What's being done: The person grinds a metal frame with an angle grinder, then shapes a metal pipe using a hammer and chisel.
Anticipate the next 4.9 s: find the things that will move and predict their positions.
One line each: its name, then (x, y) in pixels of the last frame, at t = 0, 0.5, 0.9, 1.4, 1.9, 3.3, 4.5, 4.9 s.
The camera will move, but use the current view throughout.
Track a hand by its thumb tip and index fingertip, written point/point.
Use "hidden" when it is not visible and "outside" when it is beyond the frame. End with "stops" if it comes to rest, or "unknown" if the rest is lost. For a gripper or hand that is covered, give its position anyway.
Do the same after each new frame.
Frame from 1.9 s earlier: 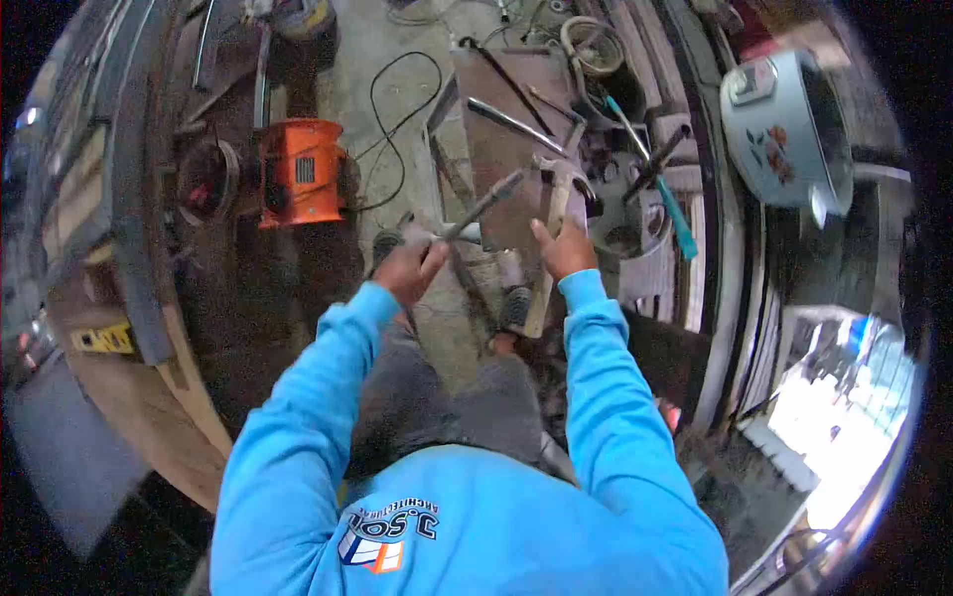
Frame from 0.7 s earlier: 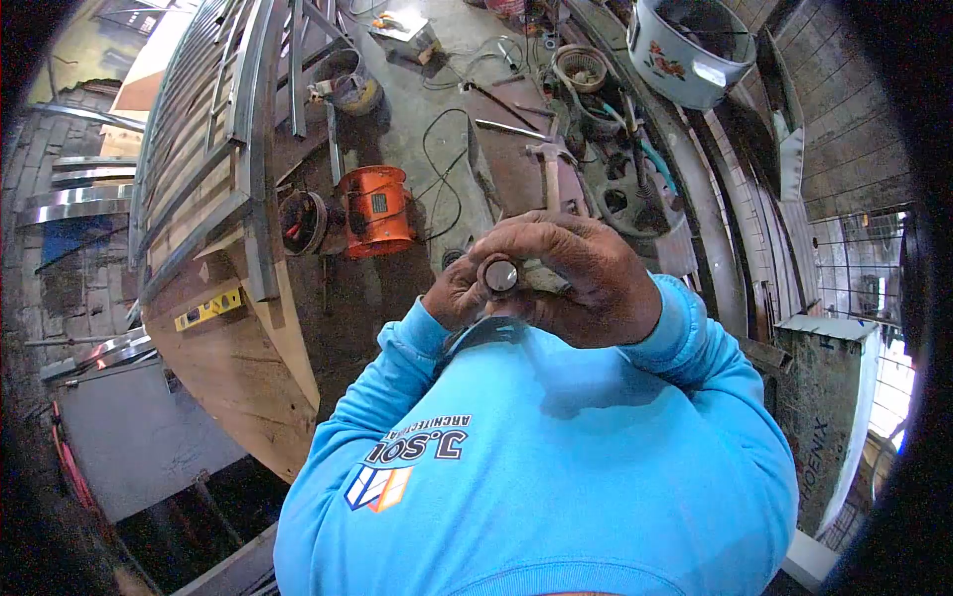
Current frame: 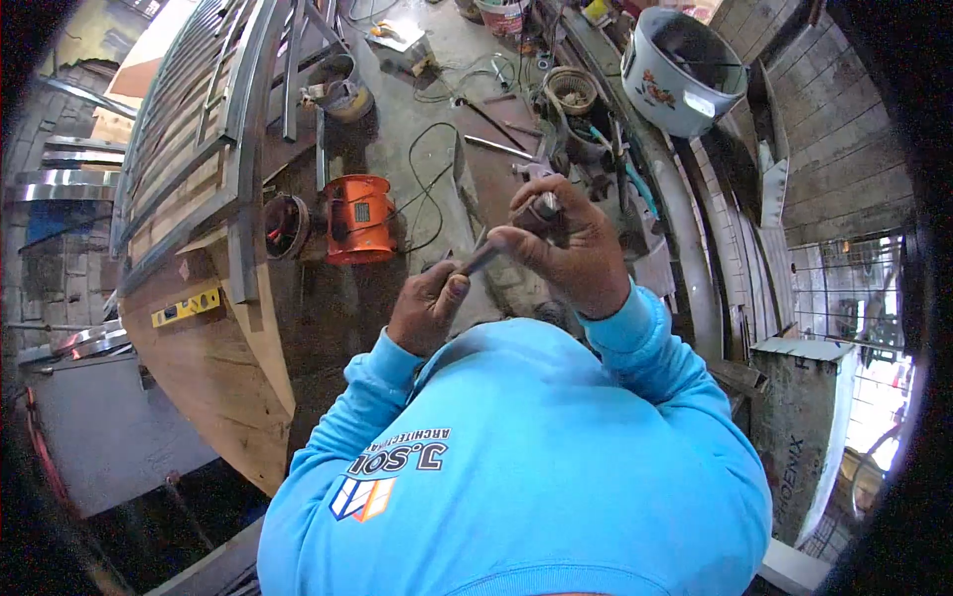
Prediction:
long round steel rod: (485, 253) (463, 248) (463, 254) (449, 260) (436, 270) (473, 210) (459, 215) (494, 232)
wooden-handled claw hammer: (477, 267) (477, 267) (477, 267) (477, 267) (477, 267) (572, 190) (532, 208) (532, 208)
short metal sleeve ring: (533, 216) (477, 238) (507, 218) (514, 213) (503, 224) (487, 187) hidden (484, 243)
left hand: (464, 280)/(461, 286) (456, 268)/(430, 285) (453, 276)/(438, 286) (432, 287)/(423, 294) (424, 293)/(408, 292) (467, 219)/(462, 232) (447, 236)/(439, 244) (471, 260)/(484, 269)
right hand: (499, 245)/(517, 209) (496, 235)/(482, 207) (509, 222)/(498, 209) (535, 219)/(512, 191) (520, 234)/(499, 212) (519, 209)/(524, 204) (487, 196)/(500, 201) (486, 238)/(473, 234)

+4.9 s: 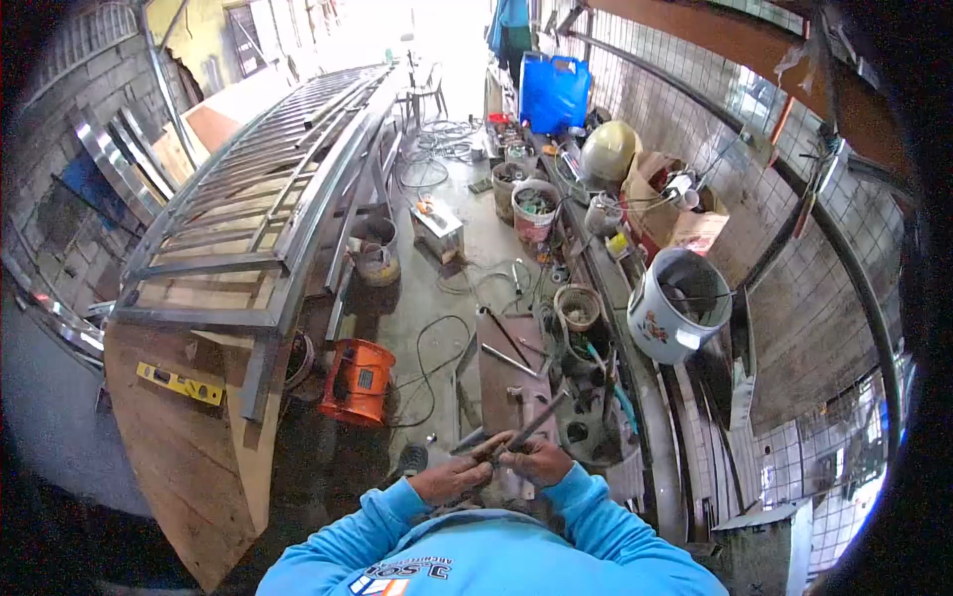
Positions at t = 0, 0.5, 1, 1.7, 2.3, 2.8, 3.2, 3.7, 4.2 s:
long round steel rod: (508, 444) (517, 461) (503, 497) (500, 516) (498, 518) (506, 497) (491, 468) (470, 417) (479, 401)
wooden-handled claw hammer: (527, 413) (527, 413) (527, 413) (527, 413) (527, 413) (527, 413) (527, 413) (529, 426) (534, 444)
short metal sleeve ring: (499, 451) (518, 470) (522, 499) (522, 518) (529, 514) (530, 491) (517, 456) (484, 409) (489, 391)
left hand: (485, 462)/(492, 470) (498, 490)/(500, 464) (479, 507)/(497, 482) (471, 516)/(494, 502) (460, 506)/(479, 493) (472, 500)/(492, 484) (456, 486)/(460, 487) (460, 426)/(449, 433) (473, 408)/(466, 414)
right hand: (502, 449)/(490, 442) (525, 488)/(520, 452) (531, 516)/(531, 480) (530, 533)/(533, 500) (544, 523)/(543, 492) (547, 508)/(544, 470) (533, 473)/(531, 435) (519, 441)/(538, 440) (515, 439)/(521, 443)

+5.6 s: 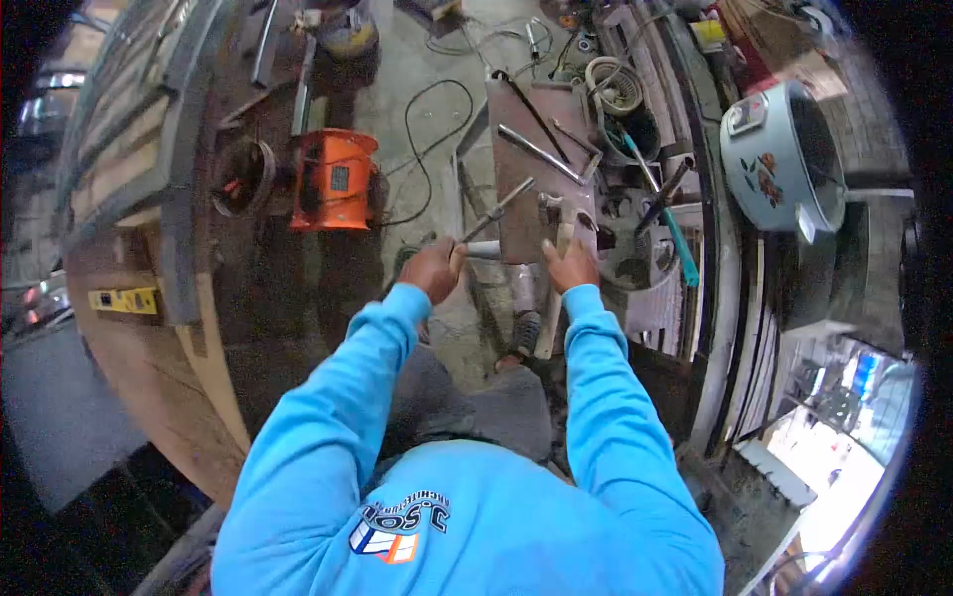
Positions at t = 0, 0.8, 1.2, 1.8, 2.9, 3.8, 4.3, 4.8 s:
long round steel rod: (481, 223) (593, 531) (599, 540) (484, 367) (458, 372) (494, 425) (513, 454) (512, 464)
wooden-handled claw hammer: (566, 235) (668, 505) stops
short metal sleeve ring: (496, 212) outside outside (784, 491) (727, 447) (689, 457) (682, 450) (668, 459)
left hand: (463, 249)/(451, 251) (543, 420)/(554, 396) (554, 441)/(564, 419) (460, 399)/(455, 383) (439, 403)/(429, 389) (472, 457)/(472, 436) (483, 492)/(483, 470) (484, 502)/(482, 475)
right hand: (540, 247)/(561, 244) outside outside (755, 507)/(805, 476) (701, 459)/(740, 431) (683, 485)/(688, 425) (691, 475)/(665, 429) (694, 470)/(655, 440)

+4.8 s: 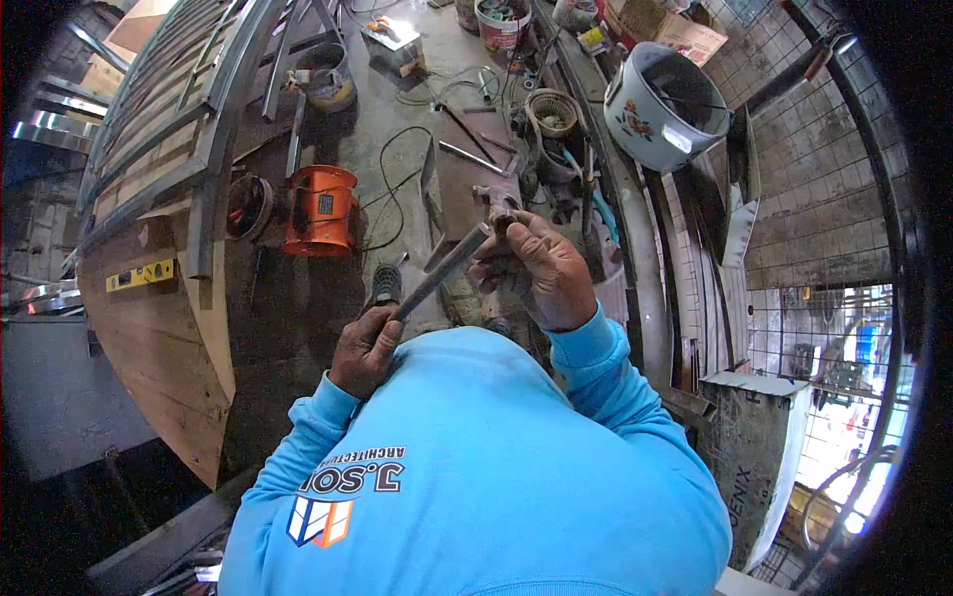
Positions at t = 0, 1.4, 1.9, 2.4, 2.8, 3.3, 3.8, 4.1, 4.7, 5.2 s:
long round steel rod: (418, 294) (413, 305) (415, 317) (399, 316) (403, 336) (369, 299) (395, 306) (389, 296) (374, 309) (383, 280)
short metal sleeve ring: (503, 226) (491, 236) (464, 287) (490, 276) hidden hidden hidden hidden hidden hidden
left hand: (397, 322)/(401, 314) (389, 335)/(383, 334) (397, 341)/(387, 331) (381, 336)/(372, 319) (391, 349)/(378, 334) (351, 322)/(346, 299) (385, 318)/(379, 306) (374, 309)/(368, 292) (356, 324)/(347, 313) (358, 310)/(351, 314)
right hand: (523, 224)/(494, 222) (507, 240)/(494, 229) (476, 294)/(467, 265) (492, 289)/(481, 267) (480, 342)/(473, 311) (464, 287)/(459, 265) (438, 298)/(432, 285) (475, 299)/(479, 270) (526, 273)/(530, 261) (510, 264)/(510, 264)

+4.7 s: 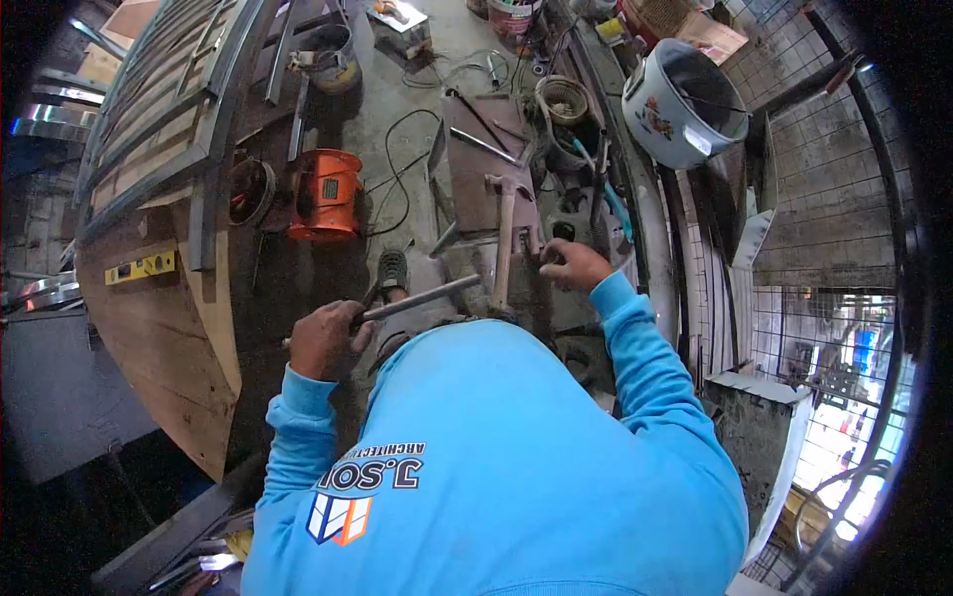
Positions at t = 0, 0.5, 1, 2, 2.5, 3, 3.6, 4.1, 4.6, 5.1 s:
long round steel rod: (390, 308) (395, 274) (390, 180) (469, 176) (478, 165) stops
wooden-handled claw hammer: (505, 231) (505, 231) (505, 231) (505, 210) (506, 336) (529, 341) (533, 314) (521, 325) (504, 317) (543, 332)
dark flat metal bar with curled end: (482, 121) (482, 121) (482, 121) (482, 121) (484, 127) (439, 89) (516, 268) (524, 250) (513, 245) (509, 247)
left hand: (372, 324)/(361, 312) (370, 305)/(362, 309) (381, 196)/(378, 199) (450, 185)/(451, 178) (488, 115)/(479, 108) (439, 85)/(434, 68) (507, 275)/(506, 277) (516, 256)/(517, 249) (512, 252)/(515, 242) (511, 256)/(513, 242)
right hand: (543, 270)/(546, 258) (522, 257)/(521, 257) (481, 166)/(489, 159) (500, 254)/(515, 259) (481, 375)/(485, 386) (505, 375)/(513, 379) (521, 331)/(526, 336) (520, 325)/(521, 325) (514, 321)/(521, 322) (543, 311)/(558, 311)

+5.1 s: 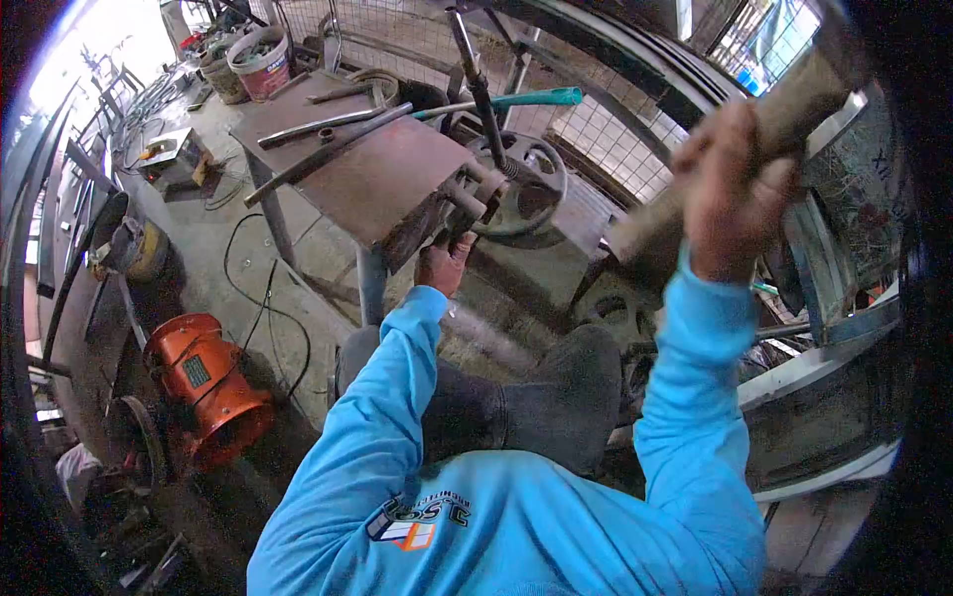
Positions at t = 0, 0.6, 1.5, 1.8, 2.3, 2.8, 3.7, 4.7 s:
wooden-handled claw hammer: (774, 127) (575, 214) (712, 124) (563, 211) (570, 221) (824, 111) (784, 93) (630, 154)
right hand: (703, 127)/(695, 132) (579, 199)/(589, 195) (695, 99)/(692, 108) (593, 170)/(596, 179) (582, 194)/(590, 195) (829, 82)/(804, 80) (727, 77)/(710, 123) (612, 193)/(622, 189)

